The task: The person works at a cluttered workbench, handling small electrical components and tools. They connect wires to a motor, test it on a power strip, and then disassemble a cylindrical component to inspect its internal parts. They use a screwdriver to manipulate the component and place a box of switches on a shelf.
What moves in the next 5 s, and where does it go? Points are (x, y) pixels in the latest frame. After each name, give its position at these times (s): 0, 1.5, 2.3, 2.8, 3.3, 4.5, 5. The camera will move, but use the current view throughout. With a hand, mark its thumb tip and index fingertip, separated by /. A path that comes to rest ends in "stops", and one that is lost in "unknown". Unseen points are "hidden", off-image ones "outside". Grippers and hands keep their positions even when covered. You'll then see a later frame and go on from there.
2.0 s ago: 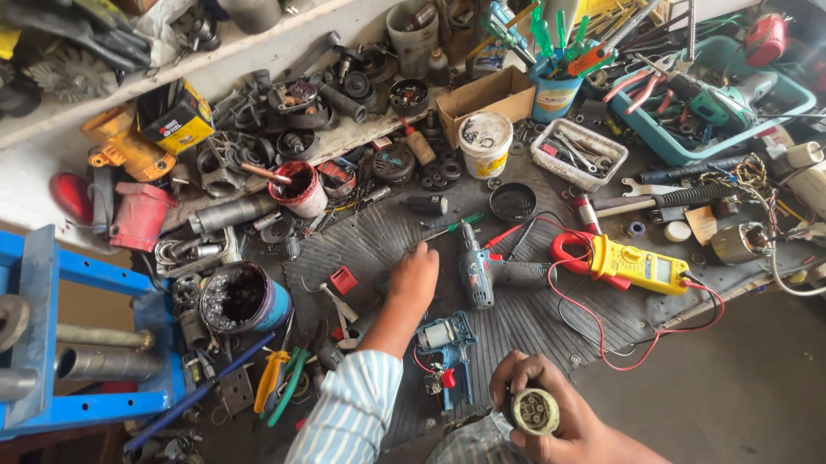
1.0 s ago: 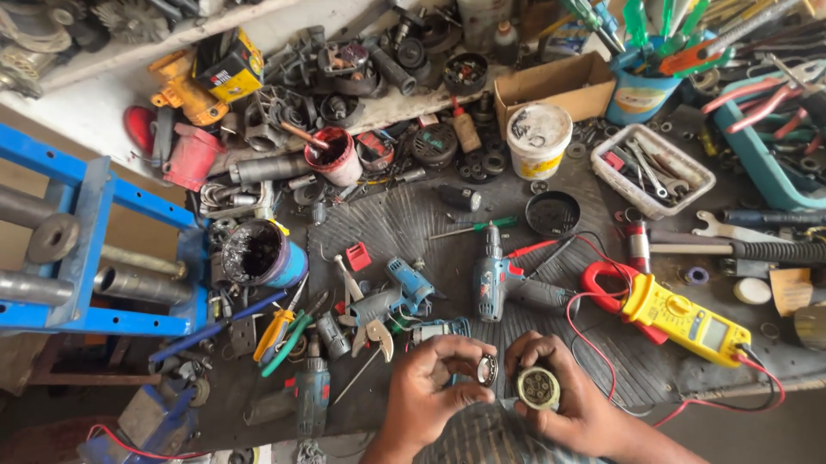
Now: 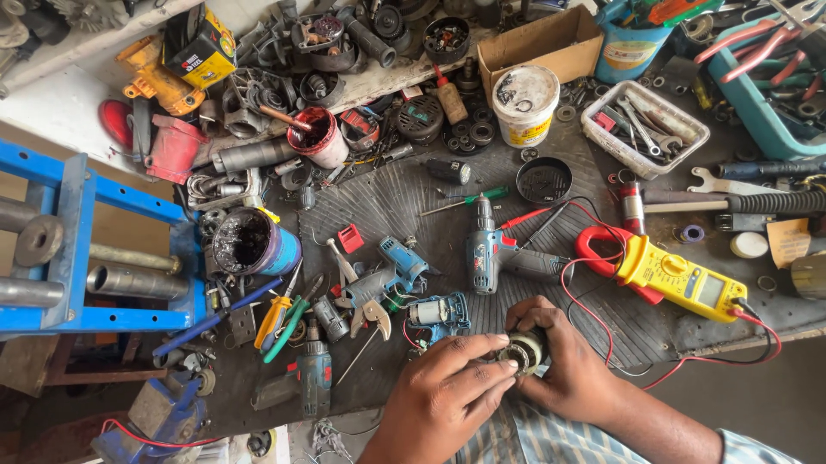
cylindrical drill gearbox with chuck: (524, 352) (513, 348) (510, 358) (506, 367) (507, 364) (514, 382) (529, 401)
small metal ring: (511, 357) (495, 348) (505, 359) (502, 365) (503, 362) (511, 379) hidden
left hand: (505, 384)/(511, 364) (494, 374)/(488, 354) (501, 385)/(496, 370) (498, 391)/(495, 378) (497, 386)/(493, 373) (502, 399)/(502, 383) (519, 440)/(521, 407)
right hand: (507, 374)/(525, 328) (506, 375)/(511, 328) (505, 384)/(505, 336) (501, 393)/(501, 345) (500, 391)/(503, 344) (502, 404)/(504, 359) (512, 429)/(521, 378)

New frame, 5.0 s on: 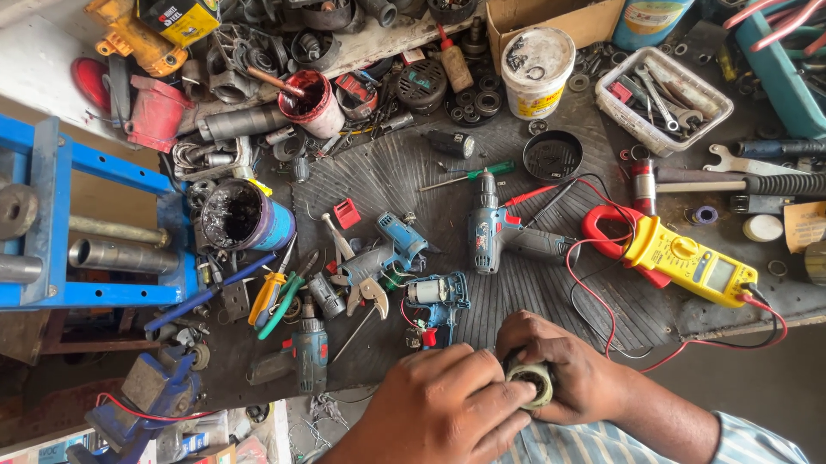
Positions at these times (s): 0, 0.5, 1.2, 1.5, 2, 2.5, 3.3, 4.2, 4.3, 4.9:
cylindrical drill gearbox with chuck: (530, 384) (524, 379) (520, 378) (520, 375) (514, 326) (508, 318) (507, 307) (508, 392) (507, 406) outside
left hand: (520, 424)/(523, 392) (500, 424)/(509, 393) (501, 415)/(511, 387) (510, 413)/(510, 382) (505, 366)/(501, 353) (498, 349)/(493, 337) (503, 333)/(493, 312) (469, 412)/(463, 399) (469, 429)/(454, 405) outside
right hand: (512, 411)/(523, 361) (509, 409)/(518, 356) (507, 408)/(513, 356) (508, 406)/(514, 352) (507, 363)/(506, 310) (520, 346)/(502, 306) (520, 311)/(496, 299) (500, 422)/(505, 362) (499, 438)/(505, 379) outside

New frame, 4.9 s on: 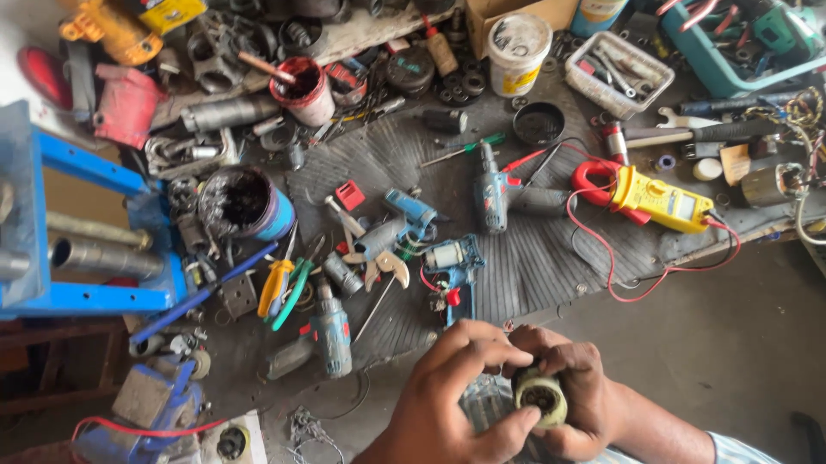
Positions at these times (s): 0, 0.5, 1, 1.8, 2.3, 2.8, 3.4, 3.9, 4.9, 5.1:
cylindrical drill gearbox with chuck: (541, 398) (522, 411) (530, 355) (584, 291) (586, 287) (583, 284) (564, 292) (557, 297) (566, 315) (578, 298)
small metal ring: (538, 398) hidden hidden hidden (583, 293) (578, 289) hidden hidden (560, 314) (537, 275)
left hand: (525, 414)/(515, 361) (513, 407)/(489, 337) (528, 350)/(509, 289) (579, 282)/(557, 232) (570, 278)/(553, 248) (570, 292)/(566, 274) (591, 307)/(572, 276) (573, 321)/(556, 295) (550, 333)/(539, 313) (542, 290)/(526, 292)
right hand: (541, 425)/(544, 369) (518, 436)/(525, 382) (518, 378)/(544, 330) (570, 323)/(582, 269) (582, 314)/(592, 258) (579, 309)/(590, 252) (573, 314)/(554, 265) (562, 329)/(534, 279) (576, 351)/(544, 310) (584, 336)/(556, 293)

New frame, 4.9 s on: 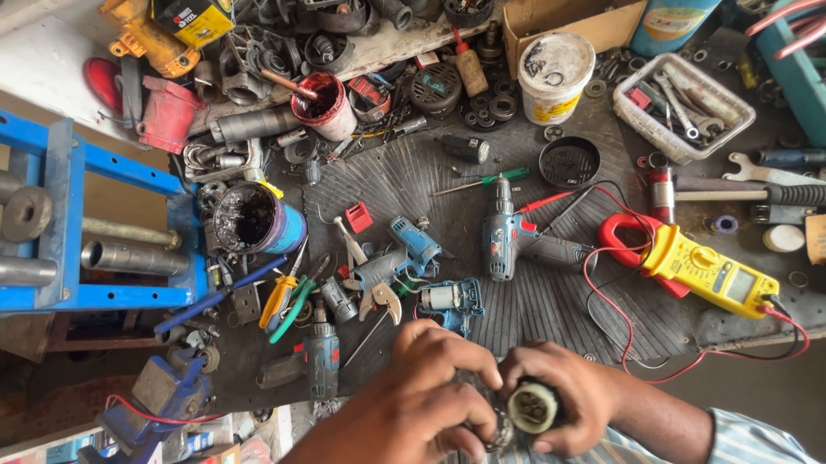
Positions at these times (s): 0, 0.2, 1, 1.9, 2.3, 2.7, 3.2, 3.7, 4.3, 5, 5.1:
cylindrical drill gearbox with chuck: (533, 406) (548, 392) (554, 376) (538, 370) (538, 372) (547, 368) (538, 365) (531, 374) (544, 339) (501, 304) (501, 304)
small metal ring: (498, 428) (478, 378) (477, 340) (462, 234) (462, 234) (462, 234) (462, 234) (462, 234) (462, 234) (462, 234) (463, 246)
small round metal gear carrier: (422, 223) (422, 223) (422, 223) (422, 223) (423, 223) (425, 220) (482, 346) (493, 380) (430, 364) (408, 370) (406, 374)
left hand: (475, 454)/(467, 428) (464, 411)/(460, 398) (477, 357)/(472, 321) (410, 216)/(409, 202) (424, 227)/(419, 218) (434, 227)/(425, 220) (470, 360)/(465, 334) (482, 397)/(472, 377) (425, 378)/(418, 338) (400, 387)/(399, 344) (398, 388)/(395, 346)
right hand: (535, 452)/(509, 395) (543, 441)/(525, 379) (543, 416)/(534, 361) (523, 407)/(515, 352) (521, 407)/(519, 347) (527, 402)/(527, 343) (519, 395)/(519, 340) (514, 407)/(513, 343) (519, 360)/(521, 327) (455, 250)/(446, 234) (451, 245)/(447, 235)

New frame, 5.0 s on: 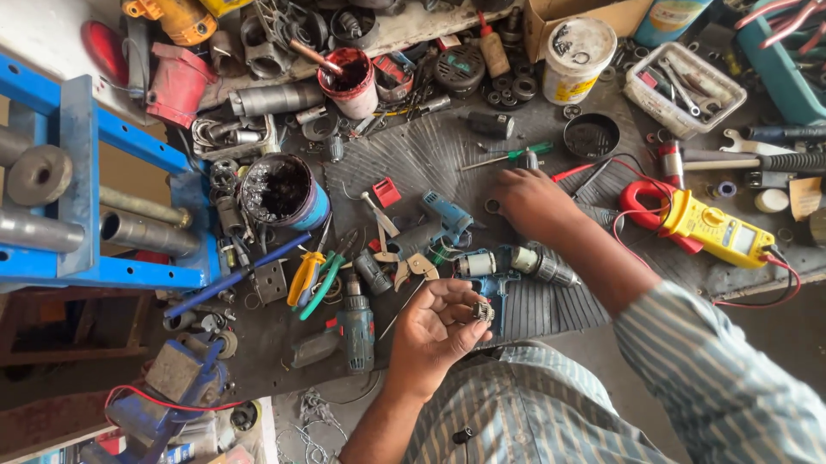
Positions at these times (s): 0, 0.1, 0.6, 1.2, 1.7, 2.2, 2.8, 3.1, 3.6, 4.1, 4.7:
small metal ring: (493, 205) (497, 214) (519, 271) (576, 306) (563, 307) (559, 295) (569, 296) (565, 295) (558, 295) stops
small round metal gear carrier: (483, 311) (480, 315) (502, 293) (608, 292) (606, 294) (605, 281) (605, 282) (602, 283) (585, 288) (577, 295) (580, 295)
left hand: (479, 325)/(469, 289) (476, 327)/(465, 292) (502, 311)/(495, 283) (595, 312)/(594, 282) (593, 316)/(593, 281) (594, 300)/(589, 269) (593, 299)/(589, 271) (586, 302)/(587, 274) (573, 304)/(568, 276) (573, 315)/(565, 282) (580, 314)/(572, 280)
right hand: (497, 211)/(487, 197) (489, 209)/(483, 201) (529, 284)/(511, 255) (589, 322)/(574, 284) (576, 315)/(563, 287) (572, 301)/(563, 280) (586, 301)/(569, 278) (581, 299)/(573, 286) (579, 301)/(570, 285) (581, 306)/(576, 291) (580, 304)/(576, 290)

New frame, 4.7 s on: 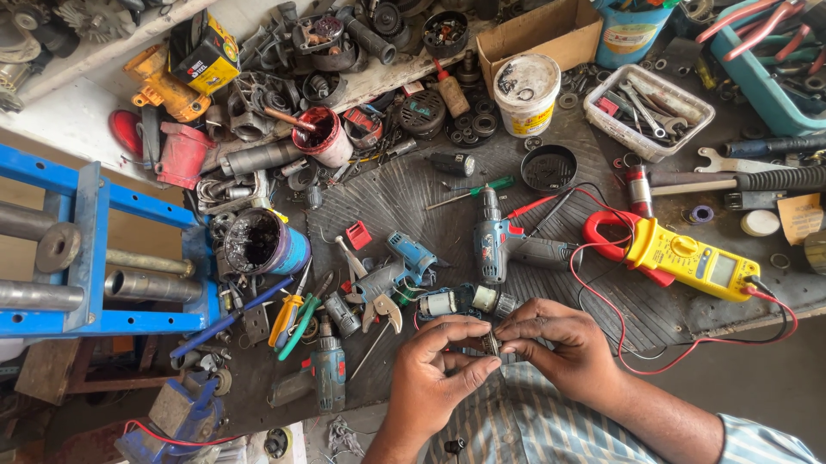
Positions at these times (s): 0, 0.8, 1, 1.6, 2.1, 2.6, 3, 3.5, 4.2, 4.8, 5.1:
cylindrical drill gearbox with chuck: (493, 300) (493, 300) (493, 300) (493, 300) (493, 300) (493, 300) (493, 300) (497, 309) (501, 406) outside outside
small metal ring: (494, 344) (494, 347) (494, 347) (495, 346) (495, 329) (549, 265) (549, 265) hidden hidden hidden hidden
small round metal gear carrier: (489, 344) (489, 347) (489, 346) (488, 346) (489, 331) (463, 274) (447, 239) stops
left hand: (494, 363)/(487, 327) (495, 365)/(485, 329) (494, 364)/(485, 331) (495, 365)/(490, 332) (492, 341)/(491, 320) (439, 237)/(443, 227) (464, 262)/(458, 247) (497, 329)/(497, 314) (485, 438)/(476, 424) outside outside
right hand: (508, 349)/(501, 335) (506, 350)/(504, 339) (507, 350)/(504, 340) (505, 352)/(502, 340) (506, 356)/(496, 321) (557, 276)/(556, 254) (558, 274)/(556, 256) (532, 340)/(538, 279) (504, 451)/(501, 415) outside outside/(456, 458)

